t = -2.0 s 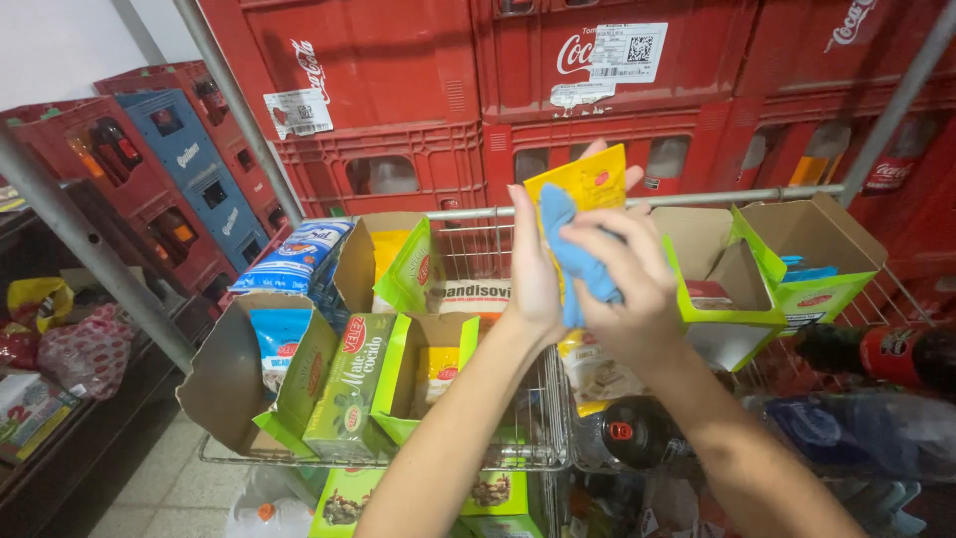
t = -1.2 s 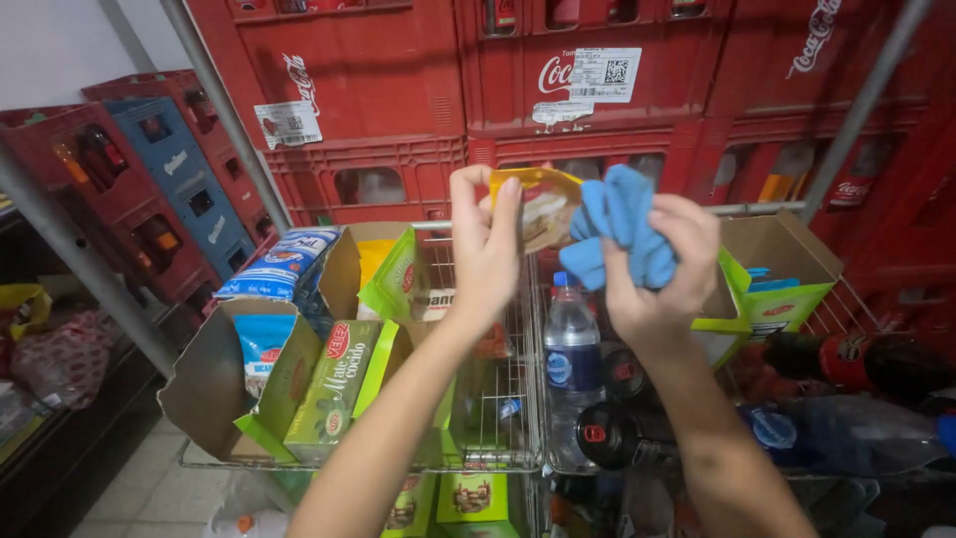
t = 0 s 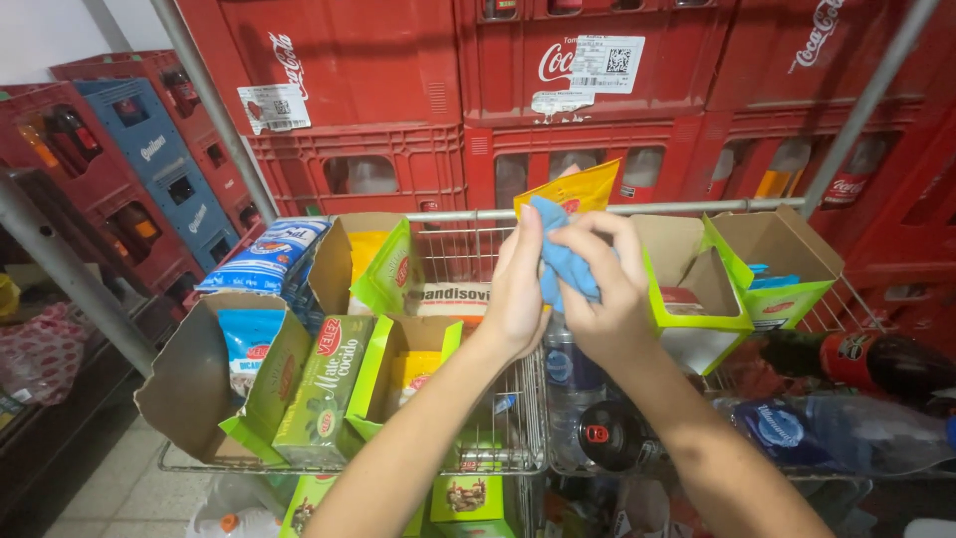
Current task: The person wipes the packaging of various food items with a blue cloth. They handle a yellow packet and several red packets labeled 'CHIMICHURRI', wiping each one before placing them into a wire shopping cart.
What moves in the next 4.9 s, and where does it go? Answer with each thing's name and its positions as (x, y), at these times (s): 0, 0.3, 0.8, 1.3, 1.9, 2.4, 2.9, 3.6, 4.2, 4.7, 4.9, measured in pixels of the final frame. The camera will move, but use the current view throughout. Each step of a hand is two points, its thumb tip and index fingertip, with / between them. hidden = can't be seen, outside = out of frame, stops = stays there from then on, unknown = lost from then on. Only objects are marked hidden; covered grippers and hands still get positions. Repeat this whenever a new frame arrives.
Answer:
blue cloth: (562, 262) (539, 269) (599, 229) (549, 262) (563, 266) (622, 255) (615, 268) (626, 241) (575, 245) (544, 277) (551, 279)
yellow spice packet: (571, 209) (534, 198) (550, 217) (560, 214) (532, 211) (521, 205) (578, 185) (528, 214) (554, 214) (536, 200) (525, 203)
left hand: (530, 206)/(584, 194) (489, 191)/(551, 175) (500, 190)/(567, 188) (503, 205)/(545, 245) (461, 183)/(546, 171) (445, 184)/(519, 166) (515, 196)/(486, 189) (483, 189)/(529, 175) (540, 199)/(589, 203) (497, 175)/(545, 172) (483, 176)/(533, 166)
right hand: (561, 249)/(552, 232) (542, 259)/(529, 249) (610, 226)/(608, 203) (556, 257)/(538, 243) (565, 267)/(552, 254) (634, 208)/(648, 185) (597, 219)/(622, 191) (617, 216)/(651, 198) (566, 240)/(569, 215) (551, 263)/(538, 247) (556, 266)/(538, 253)

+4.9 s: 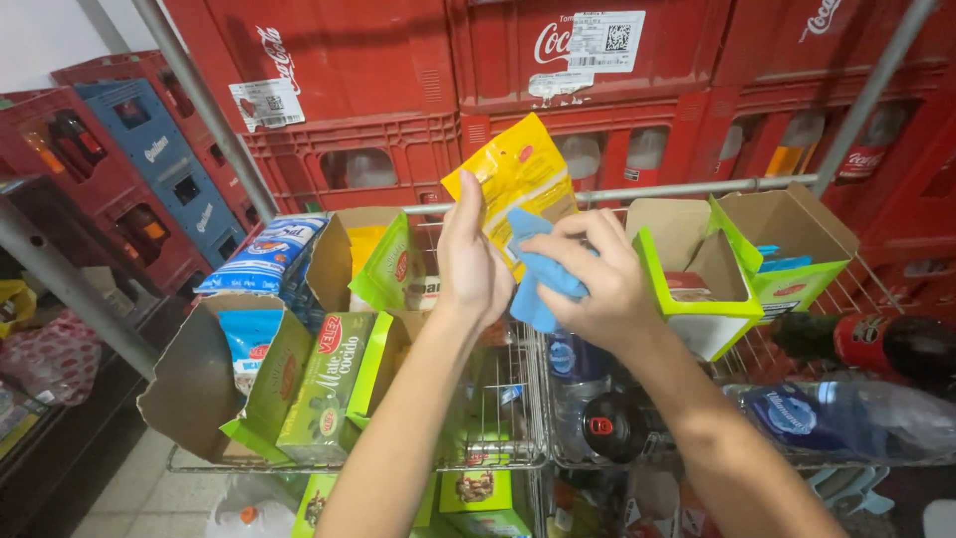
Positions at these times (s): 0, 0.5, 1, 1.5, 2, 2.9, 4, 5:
blue cloth: (542, 269) (608, 214) (557, 241) (531, 263) (564, 240) (563, 290) (554, 280) (572, 260)
yellow spice packet: (512, 191) (550, 224) (570, 213) (505, 202) (484, 203) (509, 215) (408, 383) (408, 389)
left hand: (466, 164)/(520, 152) (529, 180)/(560, 190) (521, 193)/(584, 212) (442, 165)/(522, 152) (412, 179)/(443, 136) (476, 231)/(472, 212) (412, 387)/(422, 354) (418, 346)/(418, 350)
right hand: (547, 255)/(528, 243) (608, 211)/(606, 187) (564, 234)/(556, 221) (523, 273)/(512, 258) (558, 242)/(543, 210) (563, 233)/(571, 215) (560, 226)/(566, 217) (592, 217)/(598, 209)

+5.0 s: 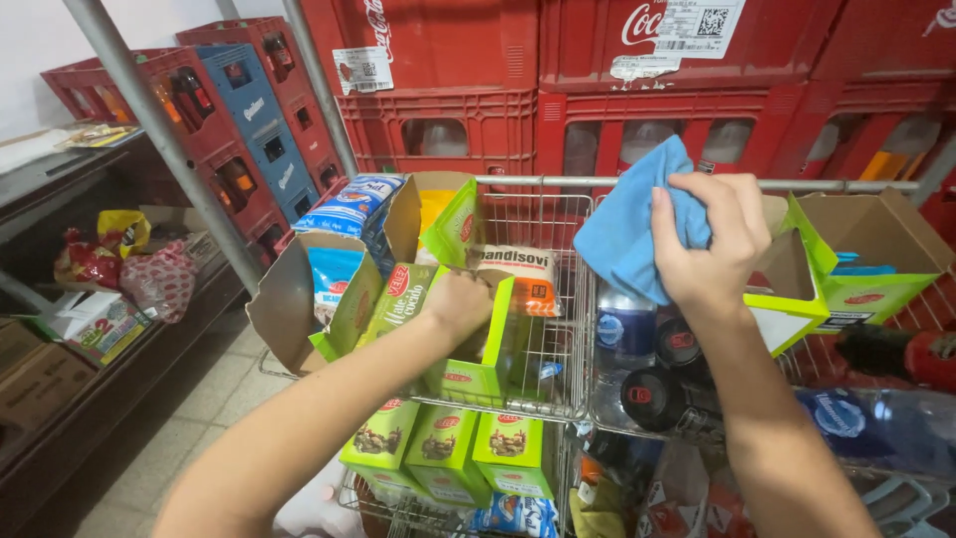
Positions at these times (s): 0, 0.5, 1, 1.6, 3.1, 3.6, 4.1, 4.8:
blue cloth: (638, 224) (714, 195) (888, 208) outside outside (850, 303) (804, 287) (803, 296)
green cardboard box with lid flap: (780, 281) (780, 281) (780, 281) (750, 277) (752, 220) (711, 272) (675, 263) (673, 282)
bunch of red chimichurri packets: (759, 282) hidden hidden (746, 280) (741, 221) (706, 264) (672, 253) (658, 287)
left hand: (476, 302)/(475, 306) (450, 296)/(461, 299) (553, 273)/(557, 265) (734, 299)/(722, 248) (676, 293)/(674, 287) (614, 323)/(586, 335) (624, 357)/(613, 296) (682, 212)/(732, 178)
right hand: (663, 186)/(670, 177) (785, 153)/(796, 157) outside/(942, 196) outside (954, 146)/(869, 131) (822, 168)/(771, 170) (772, 163)/(737, 185) (770, 169)/(756, 198)

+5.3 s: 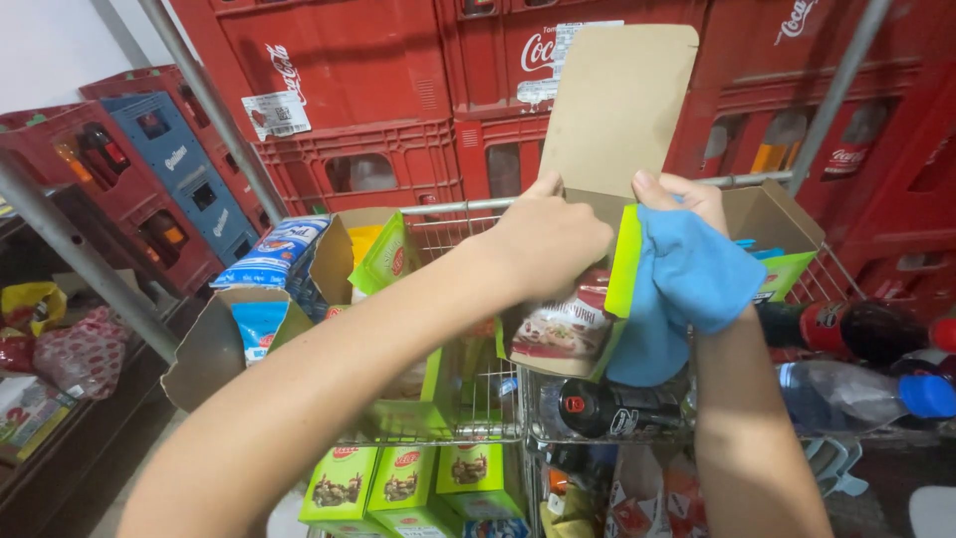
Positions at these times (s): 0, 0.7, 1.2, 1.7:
blue cloth: (680, 287) (685, 278) (612, 300) (567, 326)
green cardboard box with lid flap: (575, 284) (579, 252) (498, 277) (463, 295)
bunch of red chimichurri packets: (568, 314) (537, 297) (347, 307) (319, 180)
left hand: (569, 268)/(580, 262) (504, 349)/(522, 315) (316, 377)/(323, 352) (264, 236)/(302, 210)
right hand: (637, 179)/(638, 217) (637, 194)/(631, 221) (567, 212)/(555, 227) (520, 239)/(541, 269)

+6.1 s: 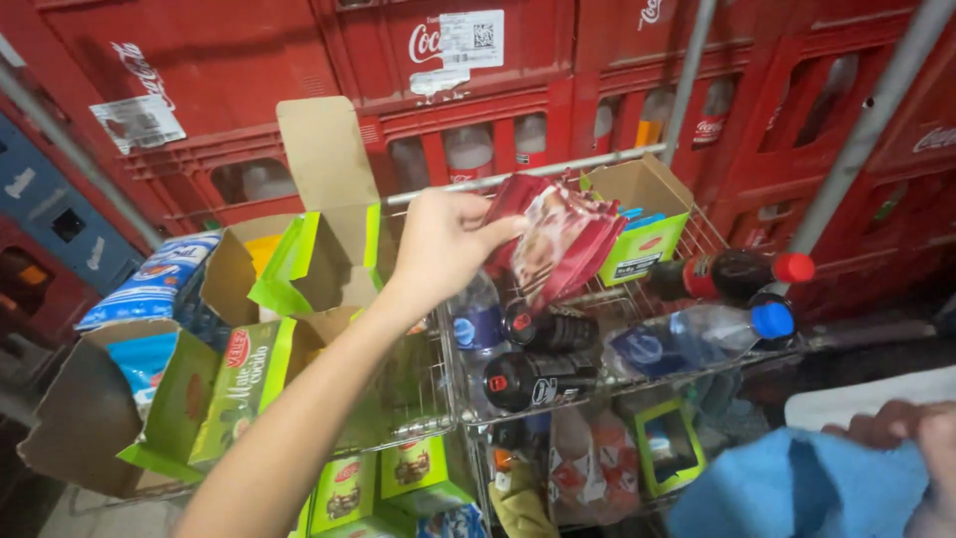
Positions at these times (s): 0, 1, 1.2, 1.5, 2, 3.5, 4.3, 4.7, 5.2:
blue cloth: (799, 486) (552, 421) (550, 422) (548, 424) (530, 422) (548, 435) (528, 441) (537, 434) (551, 428)
bunch of red chimichurri packets: (553, 236) (473, 328) (471, 325) (460, 333) (455, 338) (472, 340) (457, 342) (463, 343) (479, 332)
red chimichurri packet: hidden hidden hidden (450, 293) (444, 279) (422, 266) (413, 266) (421, 264) (439, 244)
left hand: (524, 220)/(457, 246) (471, 302)/(470, 295) (472, 290)/(478, 257) (448, 315)/(422, 282) (436, 303)/(415, 282) (435, 291)/(397, 274) (420, 294)/(388, 271) (430, 293)/(395, 272) (445, 273)/(398, 248)
right hand: (933, 431)/(904, 454) (517, 366)/(486, 315) (511, 364)/(486, 312) (502, 365)/(476, 310) (473, 366)/(462, 309) (496, 376)/(491, 308) (477, 382)/(478, 322) (478, 374)/(476, 311) (484, 364)/(486, 295)

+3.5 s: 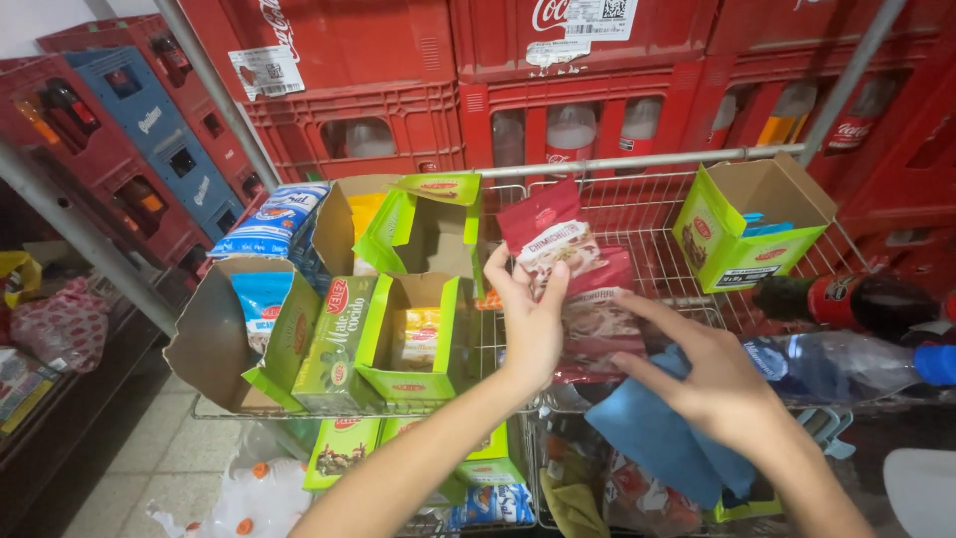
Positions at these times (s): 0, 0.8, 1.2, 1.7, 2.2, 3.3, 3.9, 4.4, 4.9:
blue cloth: (665, 433) (642, 435) (654, 430) (670, 427) (671, 423) (738, 456) (680, 427) (822, 423) (749, 397)
bunch of red chimichurri packets: (595, 321) (578, 321) (586, 323) (603, 315) (605, 312) (579, 337) (603, 316) (601, 293) (601, 293)
red chimichurri packet: (548, 239) (536, 238) (544, 237) (565, 218) (570, 222) (531, 246) (543, 222) (567, 224) (589, 258)
red chimichurri packet: hidden hidden hidden hidden hidden (579, 304) (613, 283) (767, 278) (705, 269)
left hand: (560, 266)/(518, 244) (541, 267)/(507, 240) (551, 267)/(514, 242) (569, 249)/(521, 218) (572, 252)/(527, 220) (540, 274)/(499, 249) (555, 254)/(512, 226) (573, 258)/(538, 224) (592, 289)/(573, 246)
right hand: (616, 363)/(614, 293) (595, 365)/(596, 304) (598, 357)/(598, 293) (604, 348)/(611, 279) (611, 353)/(622, 282) (680, 383)/(682, 322) (635, 343)/(628, 300) (782, 336)/(788, 296) (722, 290)/(711, 281)

